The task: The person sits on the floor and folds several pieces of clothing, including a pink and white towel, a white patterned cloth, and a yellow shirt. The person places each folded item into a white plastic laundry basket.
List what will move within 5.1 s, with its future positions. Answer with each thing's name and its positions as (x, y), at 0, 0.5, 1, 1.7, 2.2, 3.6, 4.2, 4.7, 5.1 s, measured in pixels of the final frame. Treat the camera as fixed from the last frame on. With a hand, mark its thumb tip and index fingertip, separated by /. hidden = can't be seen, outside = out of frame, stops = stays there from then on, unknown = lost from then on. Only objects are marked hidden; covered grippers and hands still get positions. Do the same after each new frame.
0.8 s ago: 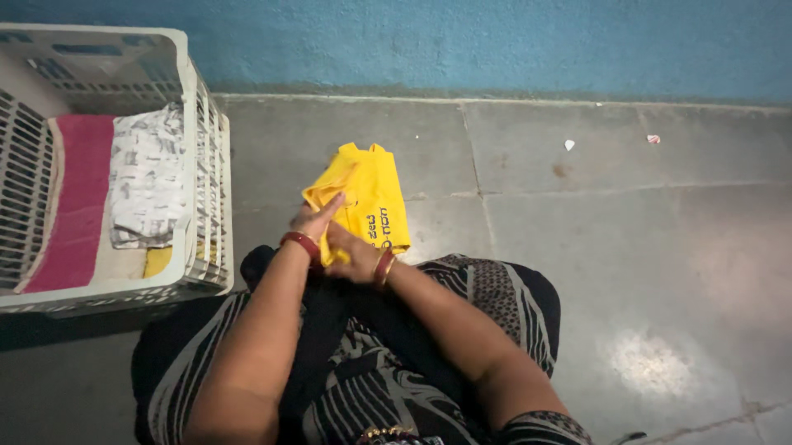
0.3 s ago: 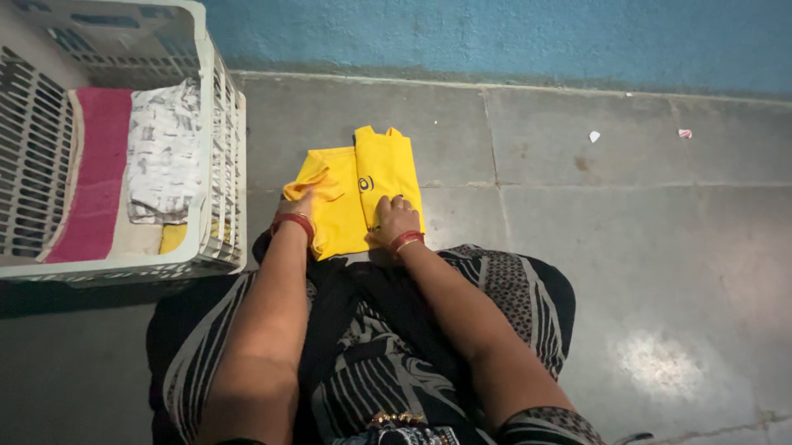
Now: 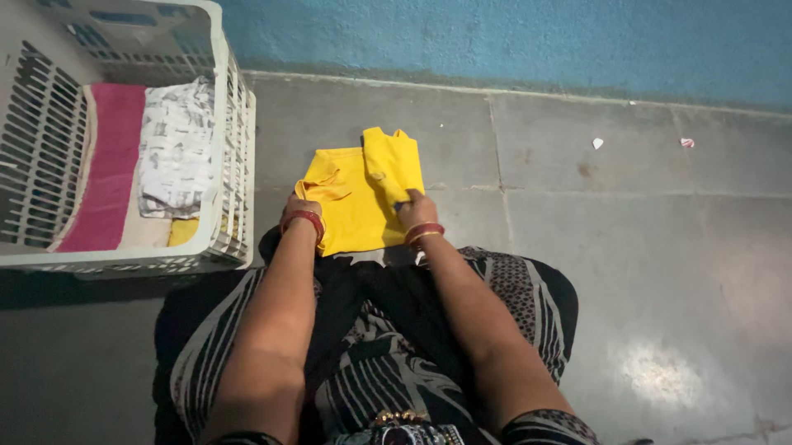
yellow printed shirt: (361, 194) (388, 195) (381, 195) (373, 191) (375, 194) (396, 188) (374, 192) (388, 192) (387, 191)
left hand: (309, 205)/(302, 202) (317, 205)/(299, 200) (297, 193)/(283, 204) (303, 196)/(278, 176) (315, 209)/(302, 189) (343, 195)/(327, 158) (309, 204)/(298, 191) (303, 192)/(298, 187) (301, 207)/(290, 203)
right hand: (406, 200)/(406, 191) (471, 196)/(478, 199) (446, 200)/(449, 195) (416, 213)/(420, 207) (399, 217)/(413, 192) (361, 214)/(363, 194) (399, 204)/(401, 185) (502, 181)/(500, 152) (498, 187)/(504, 182)

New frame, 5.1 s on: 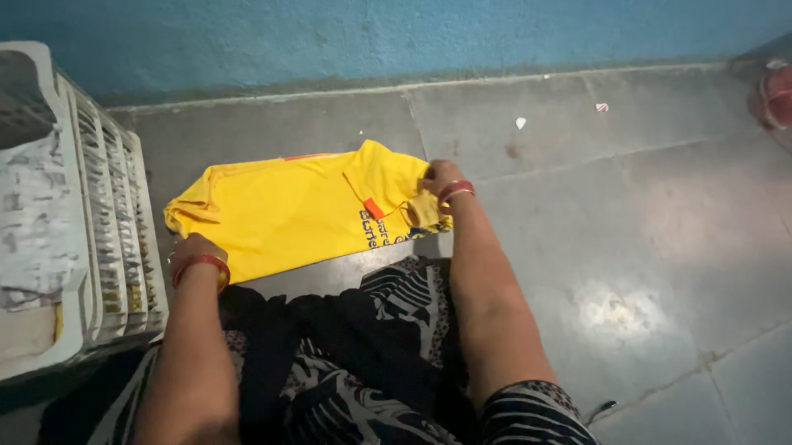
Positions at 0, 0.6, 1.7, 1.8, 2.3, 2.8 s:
yellow printed shirt: (309, 210) (303, 211) (303, 207) (295, 208) (280, 211) (279, 210)
left hand: (215, 250)/(202, 246) (223, 254)/(202, 249) (230, 245)/(211, 244) (229, 245)/(212, 244) (233, 243)/(215, 242) (211, 233)/(202, 219)
right hand: (426, 181)/(430, 173) (405, 164)/(402, 160) (409, 176)/(424, 156) (388, 185)/(399, 158) (355, 184)/(362, 166) (326, 217)/(325, 180)

